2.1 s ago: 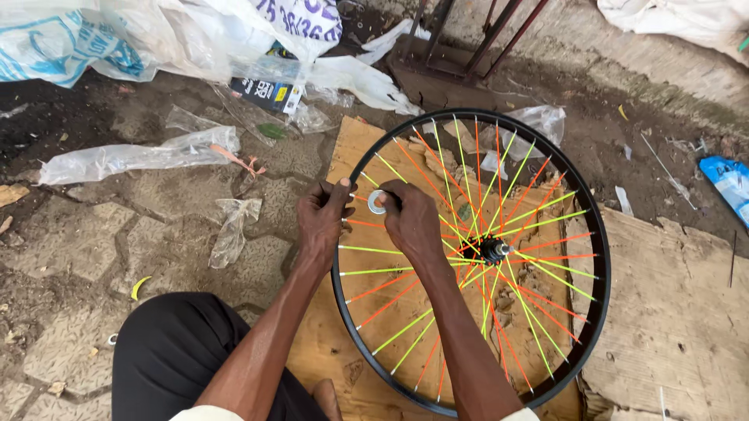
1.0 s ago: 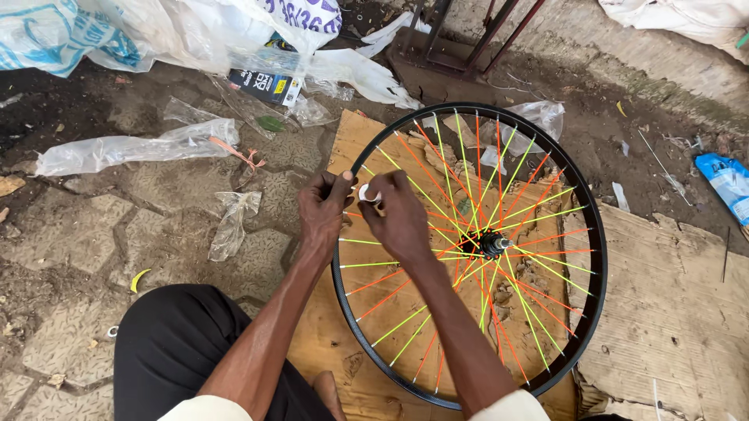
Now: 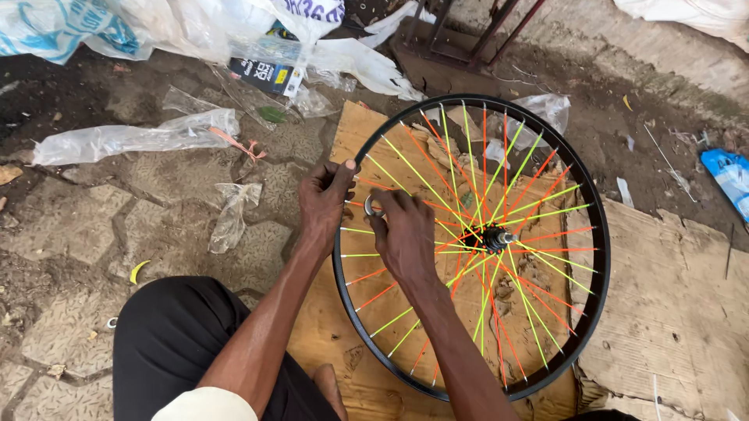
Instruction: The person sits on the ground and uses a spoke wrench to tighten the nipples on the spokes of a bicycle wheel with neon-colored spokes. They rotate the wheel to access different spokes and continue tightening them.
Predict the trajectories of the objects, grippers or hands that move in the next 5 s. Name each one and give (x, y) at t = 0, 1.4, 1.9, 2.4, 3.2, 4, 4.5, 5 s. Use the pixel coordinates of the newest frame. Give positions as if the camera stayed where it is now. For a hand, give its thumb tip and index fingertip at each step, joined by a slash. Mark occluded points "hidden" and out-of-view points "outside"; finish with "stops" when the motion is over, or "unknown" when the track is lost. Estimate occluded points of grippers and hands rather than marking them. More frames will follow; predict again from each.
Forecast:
black bicycle wheel with neon spokes: (474, 244) (478, 247) (475, 247) (474, 246) (477, 251) (484, 263) (506, 259) (512, 263)
round silver spoke wrench: (373, 206) (373, 165) (382, 186) (363, 181) (362, 196) (575, 352) (607, 359) (642, 367)
left hand: (351, 164)/(352, 180) (351, 167)/(354, 182) (346, 162)/(354, 181) (349, 166)/(354, 186) (351, 169)/(359, 178) (433, 293)/(415, 244) (447, 320)/(438, 272) (451, 322)/(449, 271)
right hand: (370, 217)/(376, 196) (371, 158)/(379, 169) (380, 186)/(390, 176) (361, 177)/(371, 187) (364, 218)/(364, 198) (558, 347)/(574, 353) (632, 367)/(616, 364) (629, 351)/(620, 349)

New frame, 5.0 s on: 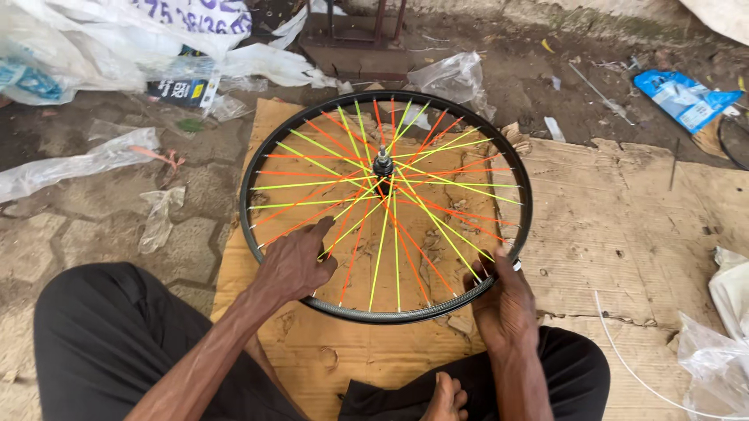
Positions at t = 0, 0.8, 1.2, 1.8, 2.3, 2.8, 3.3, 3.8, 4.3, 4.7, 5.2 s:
black bicycle wheel with neon spokes: (385, 196) (585, 97) (579, 89) stops
black bicycle wheel with neon spokes: hidden hidden hidden hidden outside (740, 389) (453, 145) (348, 205) (348, 205) (355, 207) (346, 212)
round silver spoke wrench: (516, 265) (586, 239) (613, 228) hidden hidden hidden hidden hidden (545, 232) (539, 258) (469, 242)
left hand: (330, 259)/(328, 216) (216, 295)/(208, 268) (197, 289)/(184, 263) (416, 373)/(414, 381) (400, 374)/(408, 394) (314, 358)/(315, 356) (147, 223)/(220, 221) (177, 205)/(208, 195) (184, 218)/(202, 223) (272, 297)/(269, 299) (217, 193)/(184, 172)
right hand: (501, 254)/(499, 255) (578, 135)/(563, 146) (605, 224)/(614, 220) unknown

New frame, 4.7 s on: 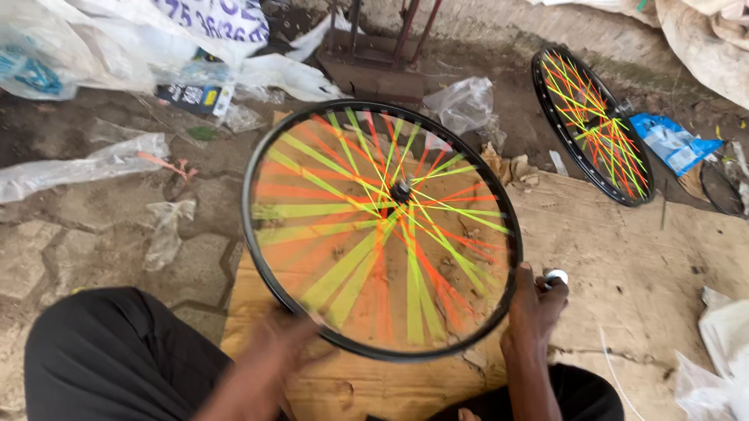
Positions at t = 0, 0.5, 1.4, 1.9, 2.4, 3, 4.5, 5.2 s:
black bicycle wheel with neon spokes: (389, 220) (386, 223) (377, 222) stops
round silver spoke wrench: (556, 278) (497, 260) (318, 187) (274, 182) (264, 185) (263, 183) (272, 179) (265, 202)
left hand: (312, 301)/(300, 304) (269, 196)/(234, 174) (260, 198)/(246, 178) (236, 182)/(249, 180) (238, 185)/(252, 179) (236, 183)/(249, 178) (237, 183)/(246, 190) (235, 180)/(240, 207)
right hand: (524, 265)/(537, 274) (473, 266)/(489, 262) (315, 203)/(319, 172) (271, 193)/(271, 175) (255, 189)/(264, 177) (263, 189)/(274, 165) (266, 185)/(276, 180) (263, 209)/(265, 190)

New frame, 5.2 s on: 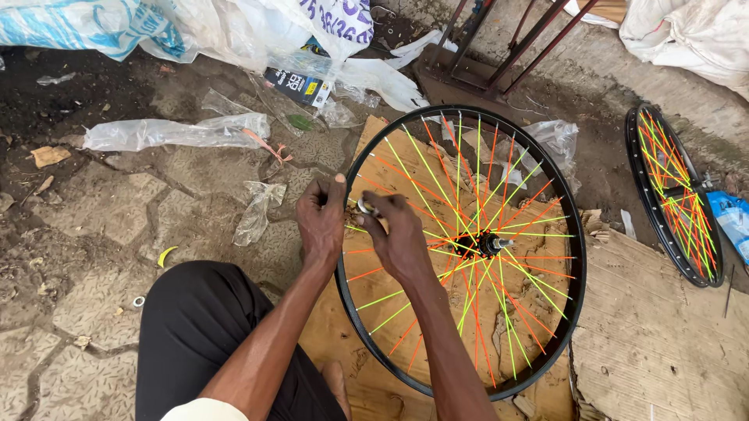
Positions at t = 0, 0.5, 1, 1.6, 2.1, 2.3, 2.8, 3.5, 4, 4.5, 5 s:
black bicycle wheel with neon spokes: (466, 250) (466, 253) (465, 250) (466, 249) (466, 245) (469, 249) (468, 240) stops
round silver spoke wrench: (365, 206) (357, 205) (359, 202) (354, 203) (359, 195) (357, 203) (358, 199) (359, 189) (361, 197) (363, 200) (360, 193)
left hand: (339, 176)/(335, 204) (338, 177)/(332, 205) (339, 176)/(337, 202) (335, 175)/(332, 201) (338, 174)/(335, 201) (339, 172)/(335, 198) (337, 174)/(333, 201) (341, 164)/(338, 185) (342, 170)/(338, 194) stops

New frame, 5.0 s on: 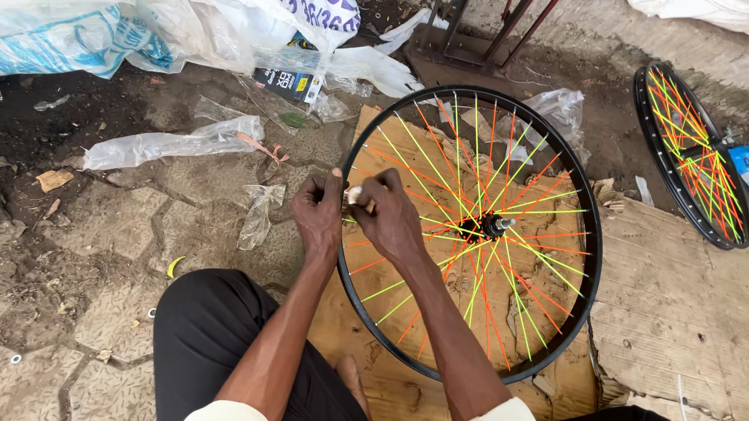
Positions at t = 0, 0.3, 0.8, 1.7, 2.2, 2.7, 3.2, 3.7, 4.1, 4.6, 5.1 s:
round silver spoke wrench: (355, 195) (357, 200) (365, 199) (371, 181) (362, 193) (358, 193) stops
right hand: (357, 211)/(370, 202) (361, 186)/(371, 194) (356, 206)/(367, 196) (364, 194)/(373, 172) (356, 203)/(362, 194) (357, 203)/(365, 192) (357, 202)/(363, 191) (353, 203)/(362, 188) (353, 202)/(360, 190) (352, 202)/(363, 185) (351, 199)/(359, 191)

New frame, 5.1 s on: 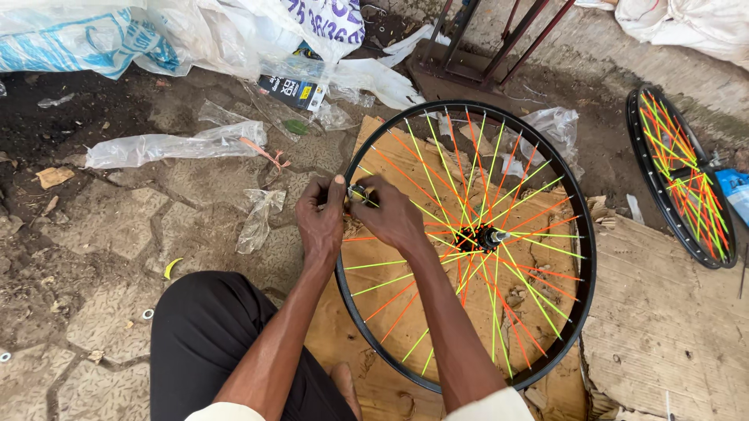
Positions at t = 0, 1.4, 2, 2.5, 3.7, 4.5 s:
round silver spoke wrench: (357, 193) (352, 213) (351, 209) (353, 214) (356, 212) (370, 197)
left hand: (338, 179)/(340, 197) (330, 177)/(323, 211) (328, 176)/(325, 210) (311, 171)/(322, 213) (312, 172)/(322, 214) (331, 173)/(334, 199)
right hand: (351, 202)/(359, 195) (352, 222)/(363, 208) (350, 222)/(361, 203) (354, 220)/(368, 206) (355, 220)/(366, 208) (362, 205)/(369, 186)

